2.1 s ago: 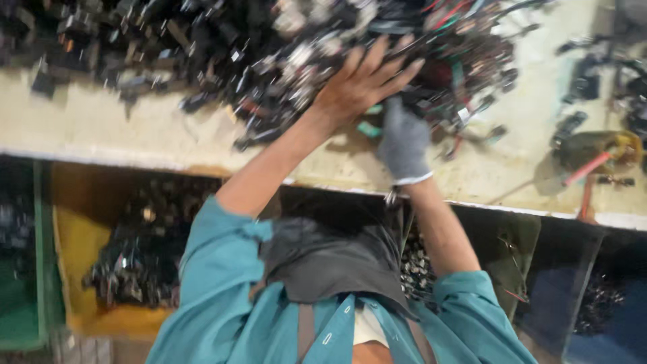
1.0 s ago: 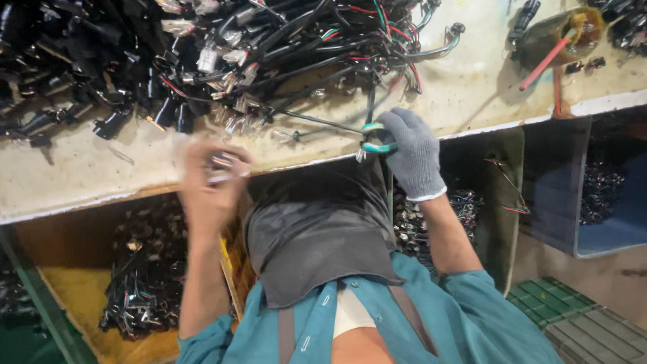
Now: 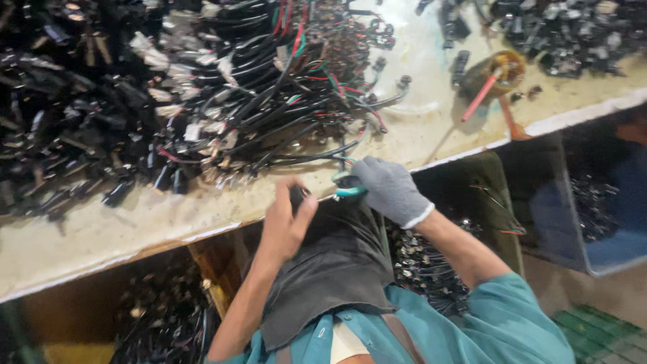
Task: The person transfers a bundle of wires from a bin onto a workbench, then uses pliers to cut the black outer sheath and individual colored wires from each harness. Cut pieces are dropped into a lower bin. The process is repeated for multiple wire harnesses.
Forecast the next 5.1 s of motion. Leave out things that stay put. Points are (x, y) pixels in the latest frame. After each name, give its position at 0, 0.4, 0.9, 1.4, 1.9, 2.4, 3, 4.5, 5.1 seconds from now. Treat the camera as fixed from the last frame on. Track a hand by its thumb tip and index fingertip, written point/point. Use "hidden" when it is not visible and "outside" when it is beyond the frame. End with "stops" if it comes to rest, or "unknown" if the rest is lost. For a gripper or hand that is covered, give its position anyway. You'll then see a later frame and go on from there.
teal-handled pliers: (347, 185) (360, 185) (347, 231) (442, 201) (279, 142) (367, 158) (351, 179) (441, 190) (357, 231)
black sheathed wire harness: (308, 159) (305, 168) (301, 181) (300, 180) (323, 223) hidden hidden hidden hidden
black sheathed wire harness: hidden hidden hidden hidden hidden (299, 149) (290, 159) (260, 225) (275, 205)
black ignition key switch: (299, 197) (320, 227) (320, 235) (322, 227) (352, 278) hidden hidden hidden hidden
black ignition key switch: hidden hidden hidden hidden hidden (180, 173) (175, 183) (308, 237) (324, 223)
left hand: (315, 201)/(303, 186) (326, 227)/(331, 217) (327, 229)/(336, 225) (326, 230)/(331, 218) (348, 278)/(349, 231) (202, 185)/(167, 169) (188, 181)/(167, 176) (317, 243)/(318, 222) (333, 225)/(336, 211)
right hand: (361, 187)/(356, 175) (340, 199)/(338, 185) (341, 235)/(333, 222) (384, 199)/(385, 211) (282, 144)/(288, 131) (364, 153)/(365, 138) (357, 176)/(362, 168) (326, 225)/(325, 198) (345, 218)/(344, 213)

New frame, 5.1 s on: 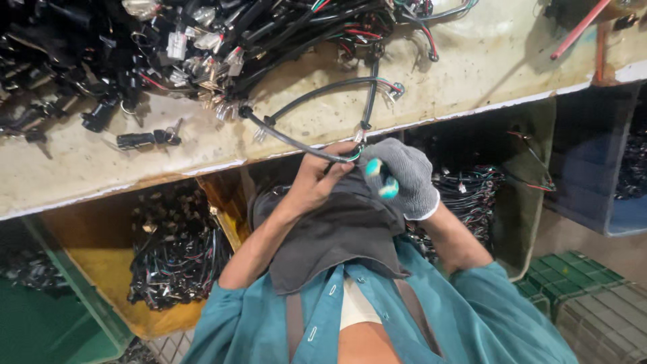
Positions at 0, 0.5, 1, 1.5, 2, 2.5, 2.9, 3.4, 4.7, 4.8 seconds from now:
teal-handled pliers: (381, 178) (384, 164) (406, 167) (449, 116) (414, 113) (327, 135) (342, 123) (386, 120) (295, 70) (335, 81)
black sheathed wire harness: (288, 140) (308, 118) (298, 127) (316, 162) (335, 178) (344, 184) (344, 184) (344, 184) hidden hidden
black sheathed wire harness: hidden hidden hidden hidden hidden (306, 75) (308, 73) (323, 74) (358, 182) (356, 183)
black ignition key switch: (342, 162) (350, 152) (338, 165) (356, 198) hidden hidden hidden hidden hidden hidden
black ignition key switch: (147, 139) (147, 139) (147, 139) (147, 139) (147, 139) (152, 146) (131, 152) (291, 254) (292, 194) (292, 192)
left hand: (352, 165)/(357, 149) (347, 155)/(353, 141) (343, 167)/(344, 153) (365, 204)/(360, 157) (343, 184)/(354, 150) (174, 143)/(163, 121) (157, 142)/(133, 133) (309, 272)/(320, 238) (329, 207)/(340, 185) (303, 190)/(304, 175)
right hand: (369, 161)/(368, 156) (367, 158)/(368, 141) (376, 165)/(377, 161) (396, 145)/(399, 149) (378, 80)/(388, 66) (337, 130)/(341, 123) (345, 120)/(345, 102) (366, 117)/(370, 112) (292, 76)/(288, 51) (333, 65)/(325, 44)

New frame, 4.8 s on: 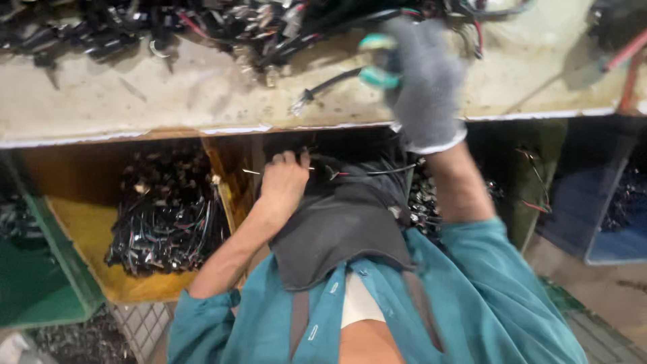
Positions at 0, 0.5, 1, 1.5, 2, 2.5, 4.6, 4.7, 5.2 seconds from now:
teal-handled pliers: (379, 63) (349, 115) (366, 104) (415, 159) (472, 168) (304, 127) (392, 184) (342, 195) (462, 132)
black sheathed wire harness: hidden (287, 110) (306, 84) (310, 98) (281, 132) (356, 171) hidden hidden hidden
black sheathed wire harness: hidden hidden hidden hidden hidden hidden (316, 127) (294, 143) (313, 139)
black ignition key switch: hidden (207, 31) (210, 47) (299, 165) (335, 176) hidden hidden hidden hidden
black ignition key switch: hidden hidden hidden hidden hidden hidden (332, 152) (327, 157) (339, 165)
left hand: (316, 174)/(319, 158) (214, 49)/(217, 27) (234, 56)/(217, 38) (306, 166)/(307, 138) (345, 184)/(343, 157) (317, 166)/(318, 146) (336, 169)/(342, 142) (340, 168)/(347, 143) (356, 177)/(352, 142)
right hand: (380, 46)/(380, 21) (365, 114)/(364, 106) (368, 103)/(374, 65) (355, 153)/(354, 136) (410, 158)/(394, 144) (305, 108)/(288, 81) (368, 148)/(367, 142) (347, 172)/(350, 156) (384, 150)/(385, 133)

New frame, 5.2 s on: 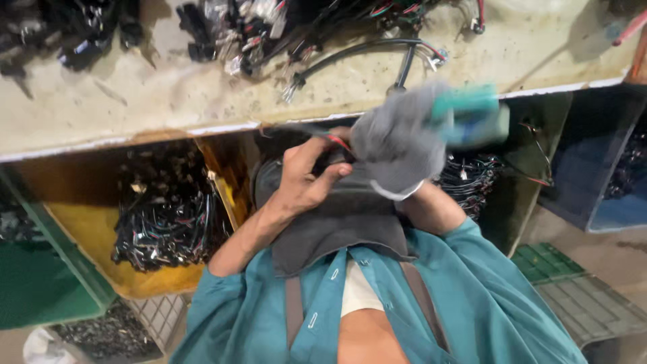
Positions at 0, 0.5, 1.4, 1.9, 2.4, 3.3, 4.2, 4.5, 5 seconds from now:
teal-handled pliers: (463, 116) (412, 74) (494, 143) (392, 4) (364, 108) (479, 136) (470, 136) (344, 5) (446, 82)
bundle of black wire harnesses: (334, 20) (334, 20) (334, 20) (334, 20) (334, 20) (334, 20) (334, 20) (332, 19) (336, 3)
black sheathed wire harness: (305, 128) (350, 155) hidden hidden hidden hidden hidden hidden hidden
black sheathed wire harness: (359, 48) (355, 56) (313, 88) (358, 163) hidden hidden hidden hidden hidden
black sheathed wire harness: hidden hidden hidden hidden (341, 47) (331, 77) (328, 84) (373, 183) hidden
black ignition key switch: (334, 157) (294, 167) hidden hidden hidden hidden hidden hidden hidden
black ignition key switch: hidden (196, 28) (335, 151) hidden hidden hidden hidden hidden hidden
left hand: (352, 168)/(346, 131) (211, 60)/(168, 27) (348, 159)/(347, 132) (320, 163)/(326, 141) unknown
right hand: (380, 140)/(380, 121) (432, 79)/(435, 62) (382, 148)/(385, 135) (413, 0)/outside (380, 103)/(380, 88) (390, 139)/(398, 132) (404, 145)/(413, 154) (326, 9)/(328, 5) (437, 45)/(444, 41)

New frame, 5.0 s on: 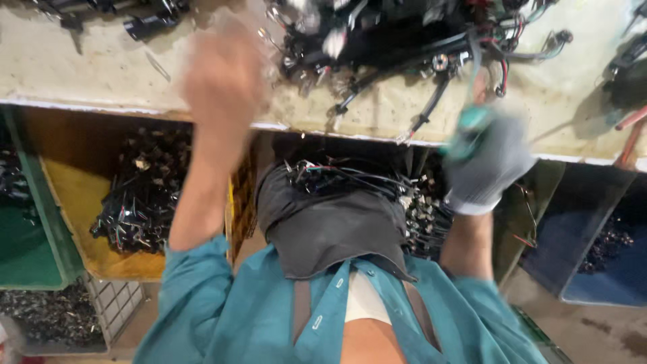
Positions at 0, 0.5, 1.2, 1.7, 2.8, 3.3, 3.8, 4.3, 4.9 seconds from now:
teal-handled pliers: (467, 133) (458, 187) (467, 93) (428, 130) (422, 64) (458, 113) (420, 113) (422, 119) (397, 163)
black sheathed wire harness: hidden hidden hidden (438, 82) (410, 145) (361, 178) hidden hidden hidden
black sheathed wire harness: hidden hidden hidden hidden hidden hidden (380, 90) (383, 84) (358, 107)
black ignition key switch: hidden outside (350, 173) (363, 166) (400, 241) hidden hidden hidden hidden
black ignition key switch: hidden hidden hidden hidden hidden hidden hidden (378, 178) (360, 163)
left hand: (254, 58)/(255, 27) outside (367, 181)/(369, 160) (371, 170)/(382, 152) (396, 242)/(419, 188) (301, 112)/(310, 92) outside (387, 193)/(392, 173) (372, 164)/(376, 146)
right hand: (466, 100)/(473, 98) (456, 146)/(470, 144) (444, 85)/(474, 72) (429, 129)/(437, 118) (416, 70)/(431, 39) (439, 117)/(439, 110) (430, 126)/(438, 103) (421, 127)/(443, 114) (382, 164)/(384, 155)

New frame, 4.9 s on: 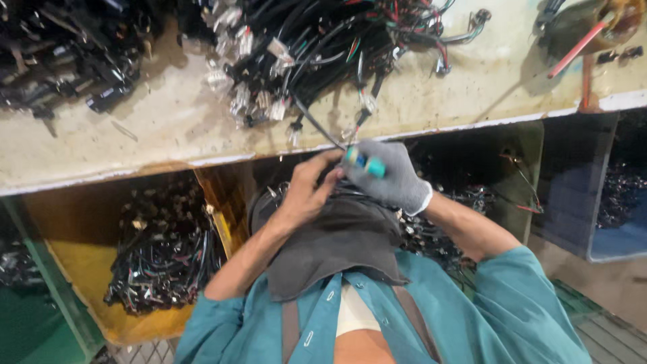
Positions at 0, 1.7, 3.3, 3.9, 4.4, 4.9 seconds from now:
teal-handled pliers: (364, 163) (376, 182) (399, 103) (393, 124) (388, 118) (382, 130)
black sheathed wire harness: (313, 121) (341, 185) hidden hidden hidden hidden
black sheathed wire harness: hidden (359, 111) (320, 148) (333, 184) hidden hidden
black sheathed wire harness: hidden hidden hidden (360, 71) (345, 78) (335, 73)
left hand: (342, 170)/(343, 152) (168, 22)/(132, 1) (335, 209)/(335, 176) unknown
right hand: (350, 167)/(350, 158) (383, 151)/(377, 135) (333, 114)/(337, 110) (385, 113)/(389, 99) (380, 126)/(379, 109) (380, 132)/(390, 108)

